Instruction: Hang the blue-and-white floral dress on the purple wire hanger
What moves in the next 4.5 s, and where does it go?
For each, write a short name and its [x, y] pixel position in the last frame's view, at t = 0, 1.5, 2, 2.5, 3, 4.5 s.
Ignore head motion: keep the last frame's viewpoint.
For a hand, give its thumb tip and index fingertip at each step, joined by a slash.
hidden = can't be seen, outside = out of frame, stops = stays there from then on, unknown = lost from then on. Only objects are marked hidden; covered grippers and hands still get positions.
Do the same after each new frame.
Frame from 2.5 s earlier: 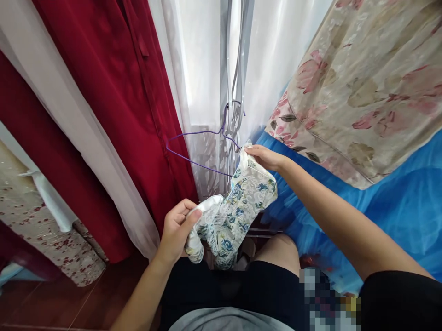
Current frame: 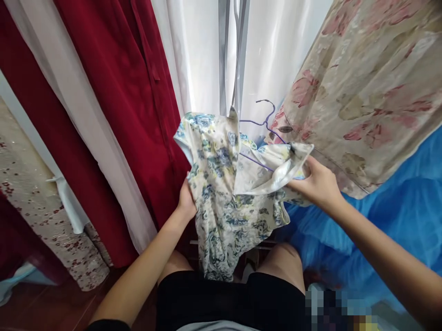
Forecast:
blue-and-white floral dress: [231, 198] [241, 205] [238, 200] [238, 204] [250, 199] [227, 205]
purple wire hanger: [262, 145] [237, 158] stops
right hand: [281, 177]/[290, 157] [243, 219]/[242, 231] [239, 157]/[238, 167] [239, 175]/[239, 185] [246, 209]/[244, 219] [253, 177]/[255, 178]

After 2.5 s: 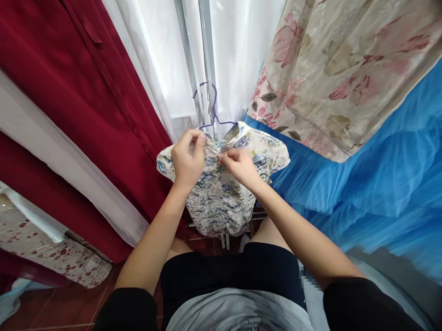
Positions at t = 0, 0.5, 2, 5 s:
blue-and-white floral dress: [221, 188] [234, 180] [213, 189] [201, 201]
right hand: [219, 157]/[221, 168] [231, 191]/[231, 202] [237, 156]/[239, 158] [234, 239]/[230, 241]

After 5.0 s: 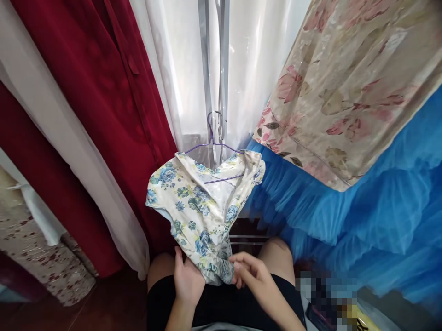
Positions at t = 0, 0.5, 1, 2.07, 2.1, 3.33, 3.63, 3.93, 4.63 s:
blue-and-white floral dress: [204, 216] [203, 217] [207, 215] [214, 200] [212, 198] [232, 222] [230, 244] [236, 255] [225, 209]
left hand: [216, 253]/[216, 233] [200, 255]/[196, 241] [176, 241]/[170, 238] [224, 233]/[232, 232] [224, 227]/[231, 227] [206, 193]/[208, 196] [235, 200]/[236, 208] [229, 222]/[234, 223] [186, 221]/[183, 227]
right hand: [234, 261]/[229, 262] [217, 231]/[219, 241] [230, 238]/[233, 250] [223, 159]/[220, 164] [223, 160]/[219, 164] [242, 209]/[242, 219] [234, 219]/[221, 218] [241, 227]/[236, 223] [230, 154]/[235, 157]

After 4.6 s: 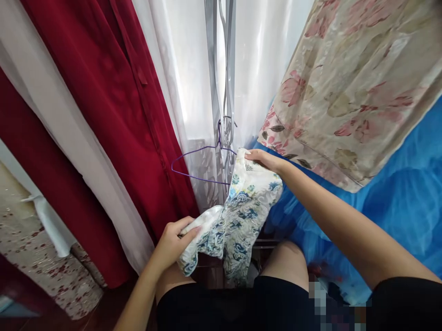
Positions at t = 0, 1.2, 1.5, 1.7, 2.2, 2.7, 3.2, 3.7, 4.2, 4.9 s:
blue-and-white floral dress: [238, 213] [242, 204] [222, 226] [182, 272] [223, 217] [231, 224] [226, 215] [243, 208] [240, 203] [238, 215]
purple wire hanger: [215, 163] [223, 146] [160, 156] [153, 200] [250, 161] [238, 168] [238, 162] stops
left hand: [200, 227]/[196, 234] [201, 156]/[198, 149] [172, 150]/[178, 165] [175, 154]/[181, 176] [188, 175]/[206, 179] [208, 228]/[205, 222] [219, 240]/[216, 233] [244, 242]/[244, 240] [247, 252]/[251, 251] [243, 168]/[245, 169]
right hand: [240, 158]/[244, 161] [290, 136]/[282, 141] [252, 260]/[225, 232] [235, 239]/[217, 195] [272, 192]/[279, 162] [279, 191]/[279, 160] [239, 225]/[241, 239] [245, 235]/[242, 247] [235, 164]/[241, 177] [246, 173]/[243, 181]

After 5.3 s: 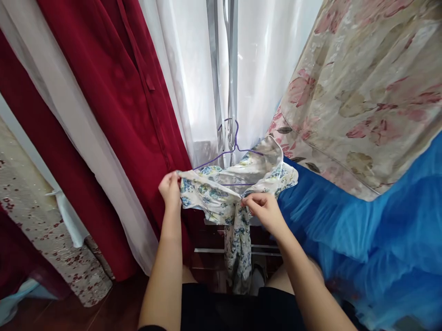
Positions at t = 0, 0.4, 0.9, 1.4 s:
blue-and-white floral dress: [236, 202] [260, 224] [252, 260] [249, 252]
left hand: [178, 172]/[179, 175] [220, 221]/[220, 221] [259, 225]/[262, 227] [215, 260]/[212, 265]
right hand: [243, 200]/[242, 209] [296, 227]/[292, 229] [265, 226]/[245, 231] [269, 227]/[275, 226]

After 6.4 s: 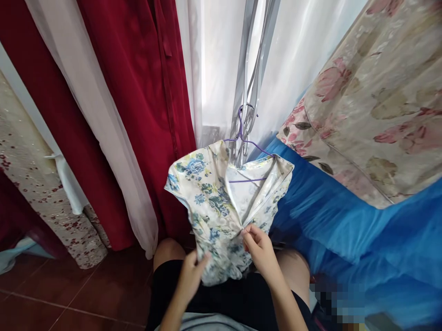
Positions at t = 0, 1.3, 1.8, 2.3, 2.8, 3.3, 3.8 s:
blue-and-white floral dress: [224, 216] [243, 206] [233, 188] [241, 218] [238, 271] [268, 228] [244, 202]
left hand: [209, 254]/[209, 250] [240, 173]/[245, 164] [182, 138]/[183, 139] unknown
right hand: [240, 229]/[244, 240] [250, 171]/[252, 179] [236, 188]/[241, 195] [260, 219]/[261, 225] [251, 253]/[237, 250] [291, 200]/[292, 201] [262, 153]/[263, 154]

